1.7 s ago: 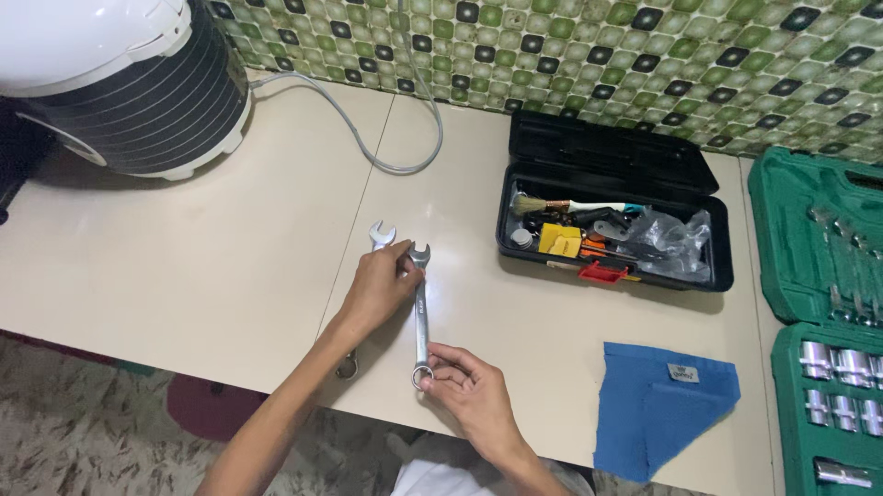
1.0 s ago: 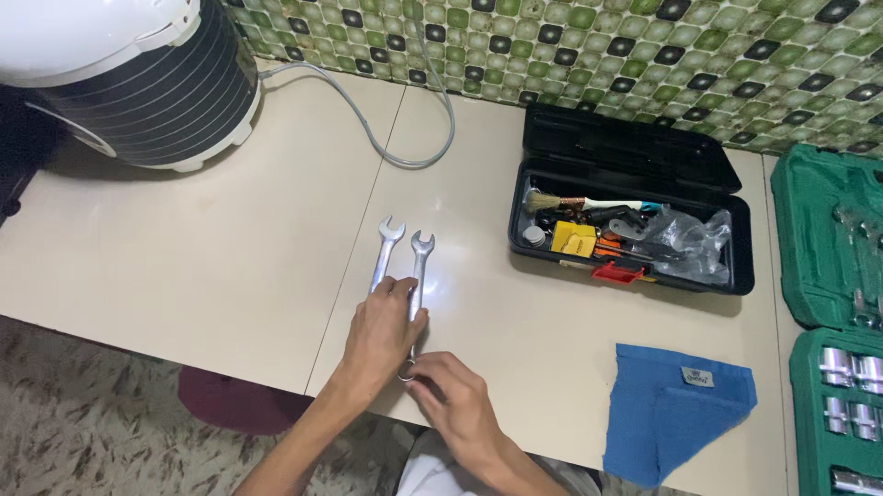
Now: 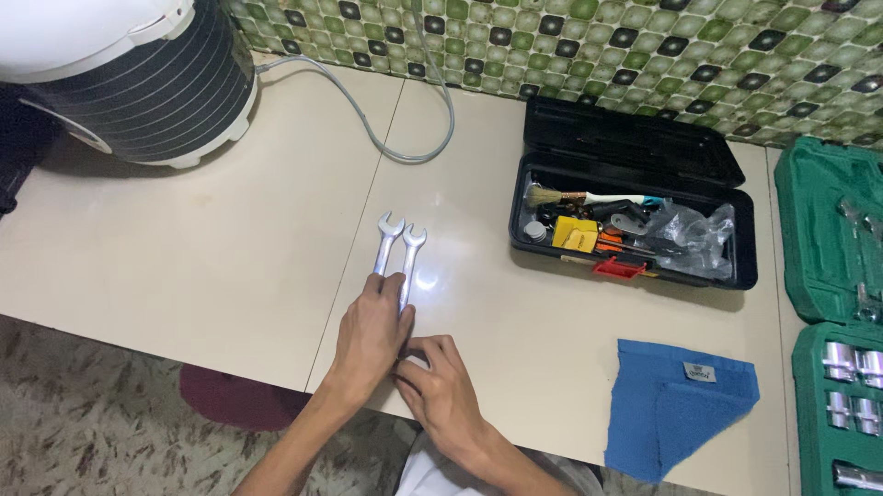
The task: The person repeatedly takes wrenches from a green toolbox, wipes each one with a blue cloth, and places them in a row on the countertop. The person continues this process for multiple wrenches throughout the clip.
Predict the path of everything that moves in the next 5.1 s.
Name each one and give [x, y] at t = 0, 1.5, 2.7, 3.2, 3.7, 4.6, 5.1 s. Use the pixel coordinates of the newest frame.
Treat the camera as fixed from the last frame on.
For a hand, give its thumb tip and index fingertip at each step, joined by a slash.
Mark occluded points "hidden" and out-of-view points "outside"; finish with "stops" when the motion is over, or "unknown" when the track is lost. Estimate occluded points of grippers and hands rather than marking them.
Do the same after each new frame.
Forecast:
large steel combination wrench: [406, 292] [469, 248] stops
blue cloth: [673, 402] [669, 406] [649, 396] [682, 446] [652, 379] stops
left hand: [408, 307]/[397, 278] [632, 407]/[639, 390] [627, 370]/[638, 348] [645, 407]/[654, 401] [645, 406]/[663, 371] [821, 305]/[870, 270] [830, 302]/[843, 279]
right hand: [399, 385]/[394, 370] [650, 425]/[669, 409] [704, 444]/[722, 406] outside/[842, 487] [696, 418]/[709, 391] [866, 300]/[872, 300] [846, 291]/[854, 295]

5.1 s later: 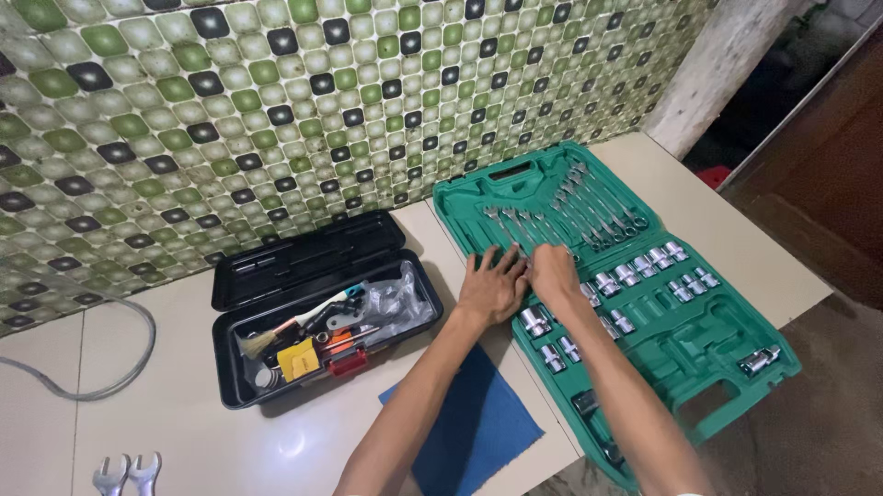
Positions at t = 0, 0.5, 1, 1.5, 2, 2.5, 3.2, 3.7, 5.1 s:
medium steel combination wrench: [506, 234] [506, 234] [506, 234] [506, 234] [509, 236] [507, 236] [477, 280] [362, 387] [359, 481]
blue cloth: [466, 420] [466, 420] [466, 420] [466, 420] [466, 420] [466, 420] [466, 420] [478, 411] [468, 373]
left hand: [520, 283]/[521, 261] [520, 281]/[523, 258] [519, 281]/[523, 257] [519, 282]/[523, 255] [518, 282]/[520, 257] [518, 281]/[520, 259] [495, 290]/[508, 292] [397, 400]/[410, 412] [378, 493]/[388, 488]
right hand: [530, 265]/[537, 265] [527, 270]/[537, 266] [527, 266]/[536, 265] [526, 267]/[533, 266] [527, 270]/[531, 267] [527, 273]/[532, 267] [508, 328]/[503, 332] [426, 462]/[431, 392] [509, 382]/[477, 360]

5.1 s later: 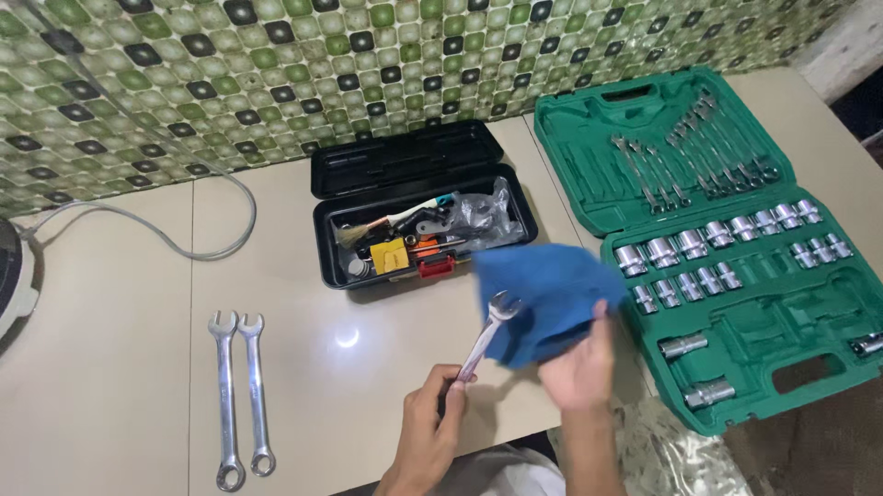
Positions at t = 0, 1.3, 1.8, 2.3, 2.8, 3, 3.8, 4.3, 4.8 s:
medium steel combination wrench: [472, 361] [451, 374] [444, 362] [463, 369] [429, 364] [413, 367] [377, 389] [354, 388] [273, 387]
blue cloth: [546, 299] [466, 418] [471, 437] [474, 434] [532, 378] stops
left hand: [460, 384]/[468, 381] [428, 336]/[430, 329] [418, 335]/[426, 311] [458, 358]/[458, 331] [431, 350]/[426, 320] [412, 356]/[400, 327] [373, 366]/[359, 340] [355, 375]/[333, 349] [288, 403]/[272, 380]
right hand: [600, 310]/[567, 285] [469, 405]/[464, 412] [470, 428]/[466, 423] [494, 391]/[484, 397] [530, 354]/[542, 329] [448, 446]/[444, 410] [403, 462]/[409, 437] [388, 458]/[383, 442] [310, 466]/[299, 447]

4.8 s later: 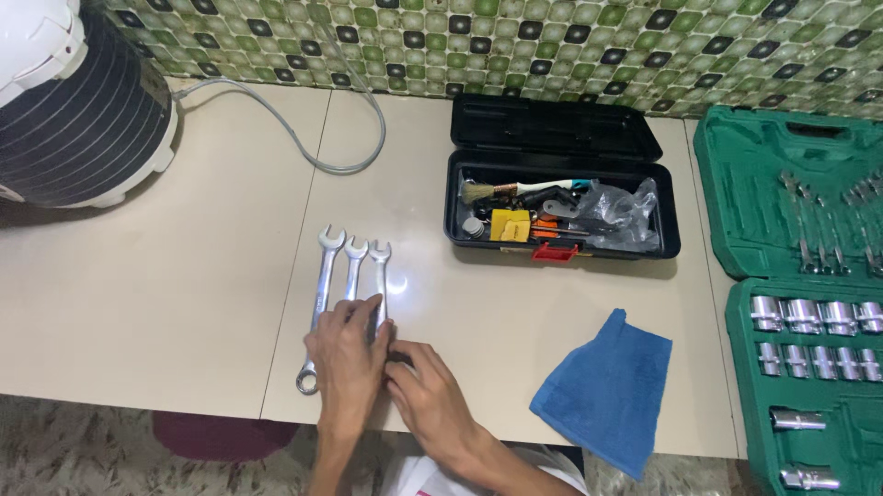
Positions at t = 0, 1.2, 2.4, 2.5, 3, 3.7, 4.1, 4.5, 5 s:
medium steel combination wrench: [381, 306] [377, 304] [438, 311] stops
smaller steel combination wrench: [799, 222] [799, 222] [799, 222] [799, 222] [799, 222] [803, 202] [773, 226] [670, 303] [620, 367]
blue cloth: [610, 391] [610, 391] [610, 391] [610, 391] [610, 391] [610, 391] [610, 391] [601, 364] [606, 322]
left hand: [386, 325]/[375, 299] [379, 331]/[378, 311] [768, 293]/[779, 254] [784, 266]/[792, 231] [784, 245]/[791, 219] [791, 219]/[787, 203] [761, 253]/[776, 263] [655, 313]/[655, 310] [620, 373]/[618, 369]
right hand: [392, 390]/[388, 370] [392, 405]/[389, 381] [790, 251]/[801, 249] [800, 246]/[800, 249] [790, 244]/[799, 248] [801, 241]/[789, 237] [678, 371]/[677, 366] [643, 370]/[648, 360] [660, 345]/[651, 325]

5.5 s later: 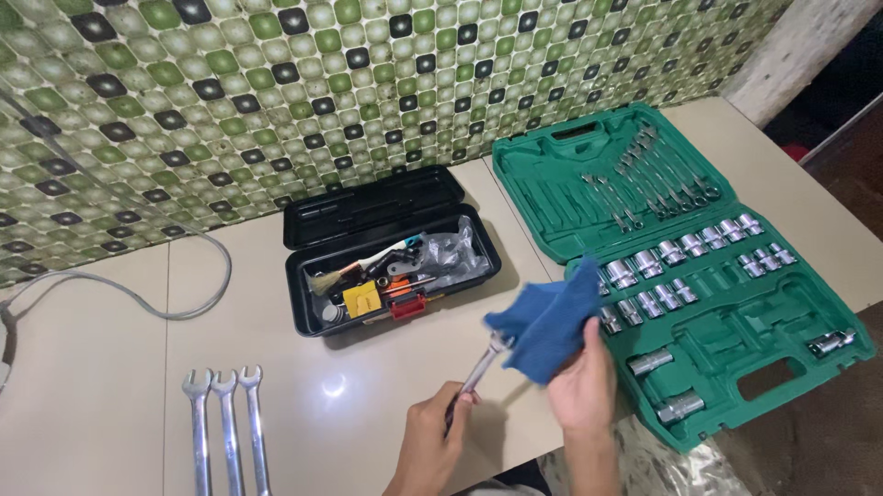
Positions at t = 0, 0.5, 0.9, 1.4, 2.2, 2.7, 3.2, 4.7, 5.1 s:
smaller steel combination wrench: [472, 382] [485, 387] [464, 383] [461, 382] [456, 389] hidden hidden [438, 371] [424, 410]
blue cloth: [549, 324] [505, 347] [517, 327] [508, 377] [553, 330] [483, 384] [464, 401] [524, 364] [524, 364]
left hand: [466, 397]/[472, 402] [480, 404]/[487, 407] [461, 399]/[472, 406] [457, 399]/[471, 404] [452, 406]/[460, 415] [456, 426]/[456, 433] [452, 390]/[448, 371] [400, 338]/[403, 342] [403, 365]/[403, 355]
right hand: [598, 323]/[569, 304] [521, 352]/[513, 347] [548, 338]/[538, 333] [523, 369]/[514, 355] [584, 336]/[582, 315] [494, 375]/[479, 372] [479, 405]/[470, 401] [488, 436]/[488, 389] [465, 487]/[468, 471]

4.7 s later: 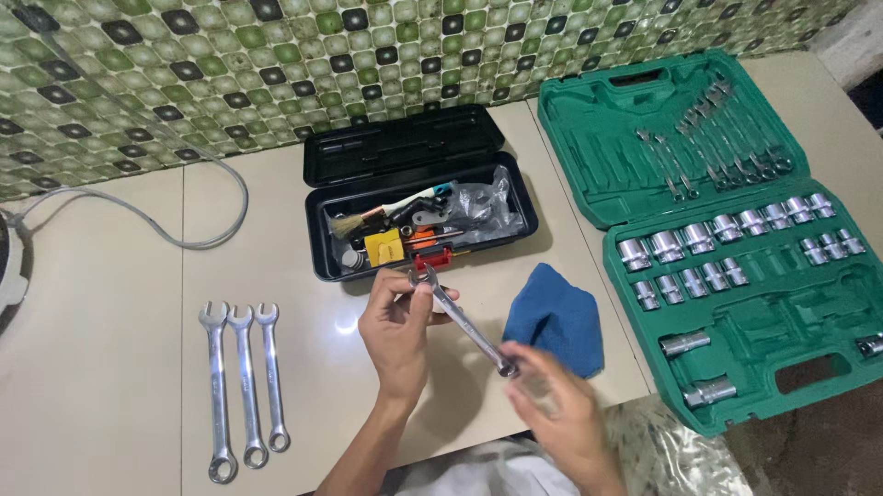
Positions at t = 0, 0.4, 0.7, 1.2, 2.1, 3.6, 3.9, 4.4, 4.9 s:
smaller steel combination wrench: [465, 325] [446, 364] [431, 376] [398, 375] [268, 375] [310, 332] [310, 332] hidden hidden
small steel combination wrench: [661, 165] [661, 165] [661, 165] [661, 165] [661, 165] [661, 165] [661, 165] [661, 165] [668, 145]
blue cloth: [556, 322] [556, 322] [556, 322] [556, 322] [556, 322] [578, 330] [544, 327] stops
left hand: [426, 287]/[429, 292] [426, 315]/[425, 305] [422, 340]/[417, 323] [396, 345]/[392, 346] [296, 390]/[287, 376] [577, 320]/[573, 300] [655, 199]/[648, 171] [655, 187]/[653, 172] [659, 162]/[650, 157]
right hand: [508, 393]/[512, 347] [482, 441]/[488, 426] [457, 442]/[469, 427] [421, 432]/[431, 417] [310, 446]/[299, 422] [629, 271]/[633, 263] [670, 196]/[672, 190] [665, 182]/[668, 184] [671, 176]/[669, 177]

